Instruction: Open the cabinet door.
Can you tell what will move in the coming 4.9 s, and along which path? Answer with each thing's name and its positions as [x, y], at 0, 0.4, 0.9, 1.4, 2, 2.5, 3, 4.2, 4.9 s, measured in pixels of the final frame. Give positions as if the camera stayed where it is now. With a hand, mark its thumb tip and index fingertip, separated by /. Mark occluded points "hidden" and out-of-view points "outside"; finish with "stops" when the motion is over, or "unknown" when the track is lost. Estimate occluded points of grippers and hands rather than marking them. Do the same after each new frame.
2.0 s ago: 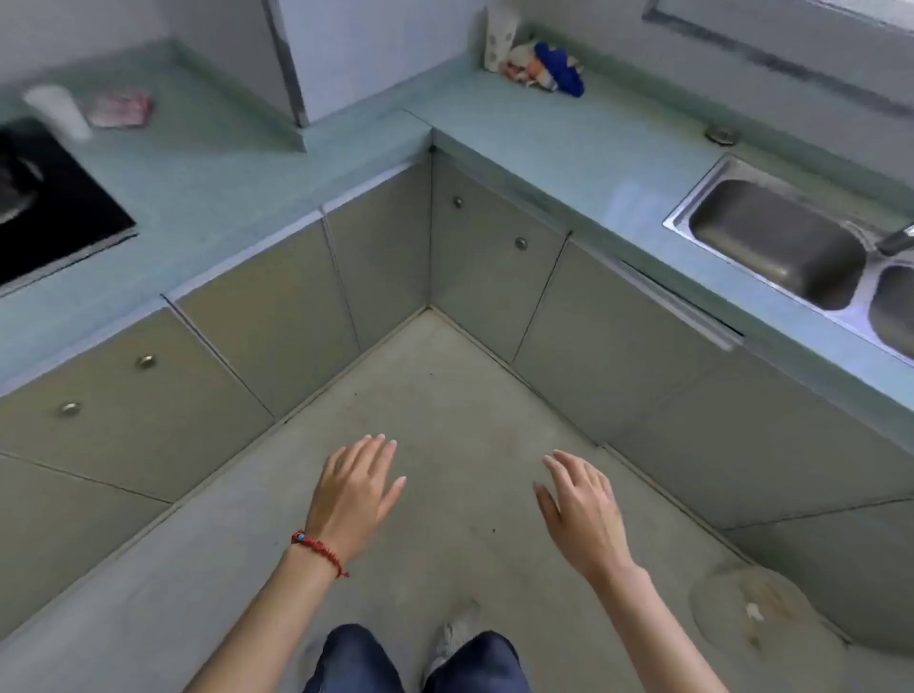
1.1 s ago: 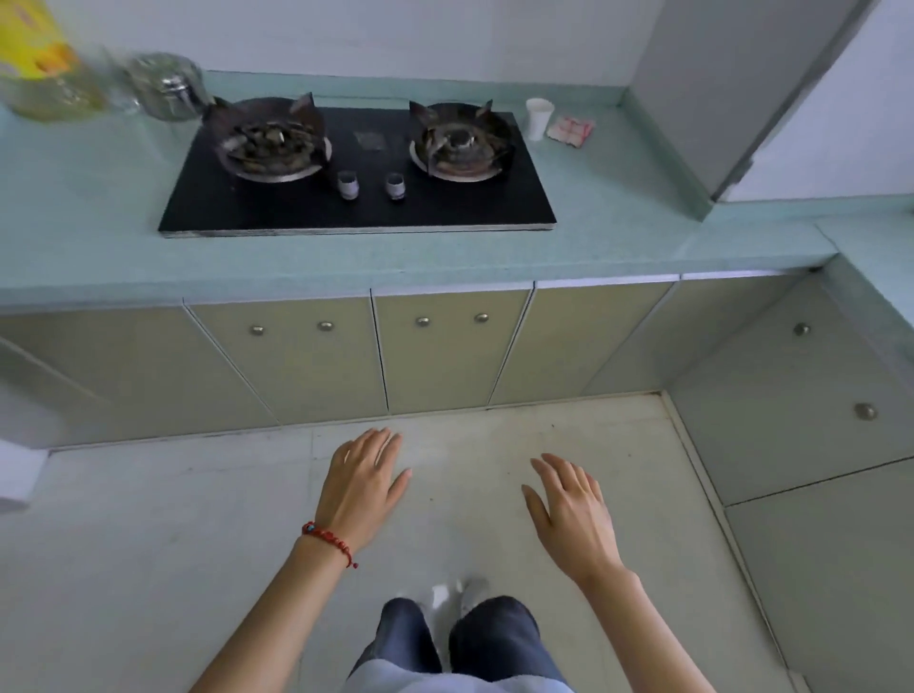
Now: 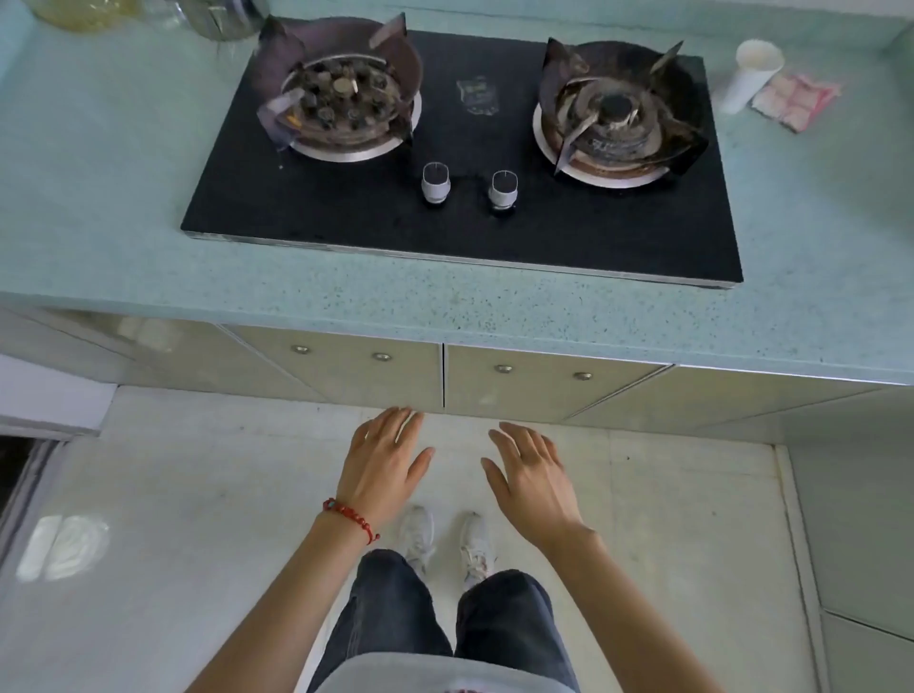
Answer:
left-hinged olive cabinet door: [354, 369] [354, 369] [345, 370] [349, 371] [332, 379] [315, 387] [302, 396] [288, 427] [226, 439]
right-hinged olive cabinet door: [536, 384] [536, 384] [545, 384] [546, 384] [566, 397] [568, 413] [570, 430] [604, 479] [659, 486]
left hand: [430, 444]/[416, 431] [428, 387]/[423, 369] [413, 347]/[416, 333] [417, 356]/[417, 338] [405, 389]/[403, 398] [392, 415]/[384, 434] [363, 459]/[352, 481] [271, 528]/[261, 562] [279, 627]/[266, 593]
right hand: [486, 460]/[494, 450] [474, 384]/[475, 372] [460, 353]/[462, 339] [456, 362]/[464, 352] [458, 391]/[462, 406] [468, 431]/[481, 453] [490, 484]/[507, 508] [617, 597]/[614, 614] [500, 656]/[521, 622]

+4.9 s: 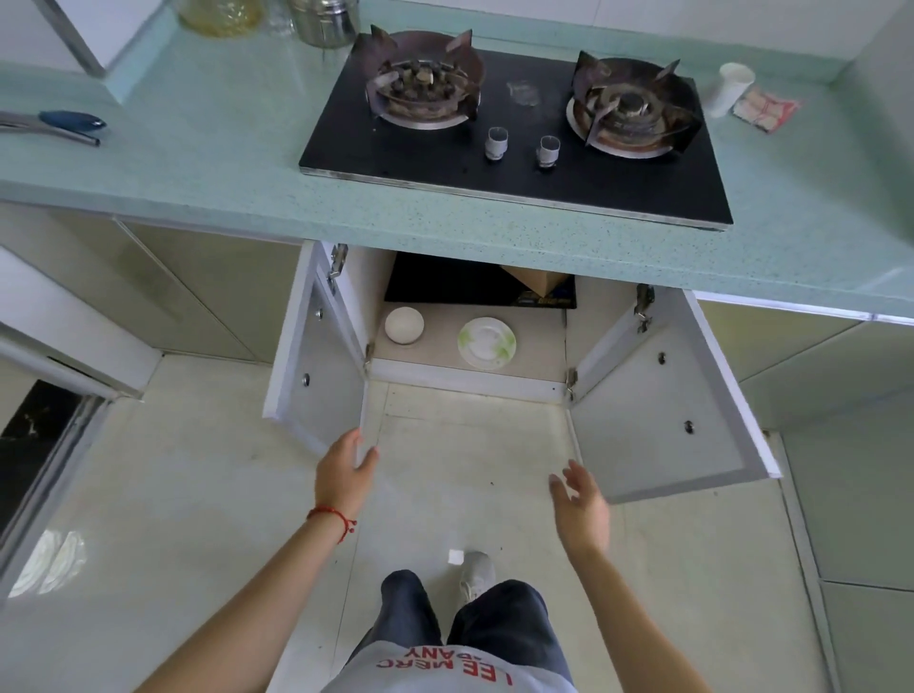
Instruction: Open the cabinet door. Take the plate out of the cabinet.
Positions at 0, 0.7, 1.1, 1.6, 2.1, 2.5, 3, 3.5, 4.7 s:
left hand: [376, 449]/[360, 432] [413, 433]/[401, 404] [451, 385]/[437, 364] [469, 355]/[458, 339] [476, 341]/[465, 331] [475, 347]/[469, 333] [471, 353]/[460, 344] [464, 352]/[456, 345] [460, 358]/[455, 352]
right hand: [554, 477]/[567, 463] [500, 443]/[520, 417] [542, 391]/[554, 375] [547, 362]/[558, 353] [536, 350]/[546, 341] [527, 358]/[536, 350] [515, 362]/[522, 351] [509, 360]/[513, 355] [508, 362]/[510, 361]

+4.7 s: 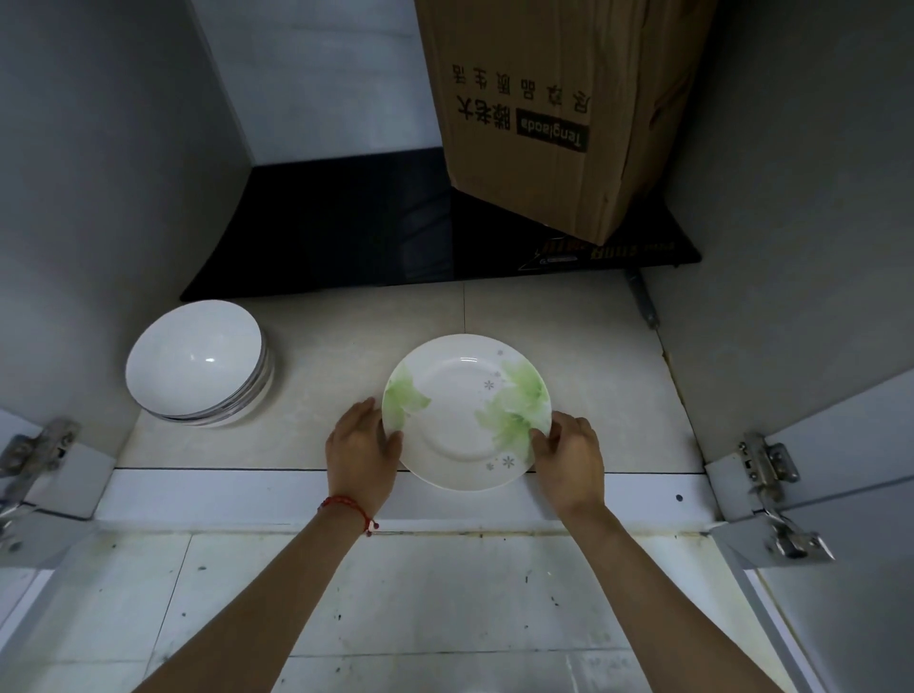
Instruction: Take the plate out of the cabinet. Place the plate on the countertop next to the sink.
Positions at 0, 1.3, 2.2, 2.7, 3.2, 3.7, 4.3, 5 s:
white plate with green floral pattern: [466, 412] [492, 400] [691, 345] [904, 285] hidden hidden hidden hidden
left hand: [396, 435]/[384, 417] [395, 419]/[398, 398] [492, 355]/[488, 319] [580, 306]/[595, 230] unknown
right hand: [538, 429]/[541, 427] [582, 412]/[583, 420] [850, 377]/[877, 355] outside unknown

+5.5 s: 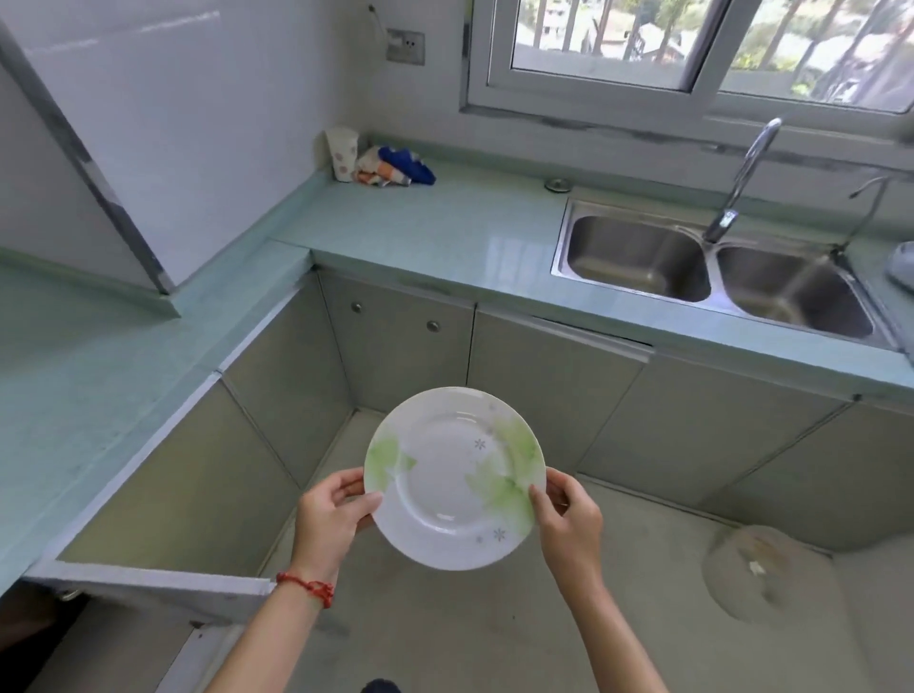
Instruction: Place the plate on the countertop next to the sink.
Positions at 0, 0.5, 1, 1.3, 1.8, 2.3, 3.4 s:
white plate with green floral pattern: [454, 477] [477, 375] [475, 306] [497, 270] [514, 244] [501, 236] [504, 226]
left hand: [380, 496]/[378, 474] [416, 379]/[417, 361] [425, 310]/[424, 293] [451, 273]/[451, 259] [475, 246]/[472, 237] [467, 239]/[467, 229] [473, 226]/[473, 220]
right hand: [532, 485]/[529, 471] [538, 390]/[540, 379] [527, 316]/[529, 307] [542, 277]/[542, 272] [552, 251]/[551, 250] [535, 245]/[536, 241] [538, 233]/[540, 236]

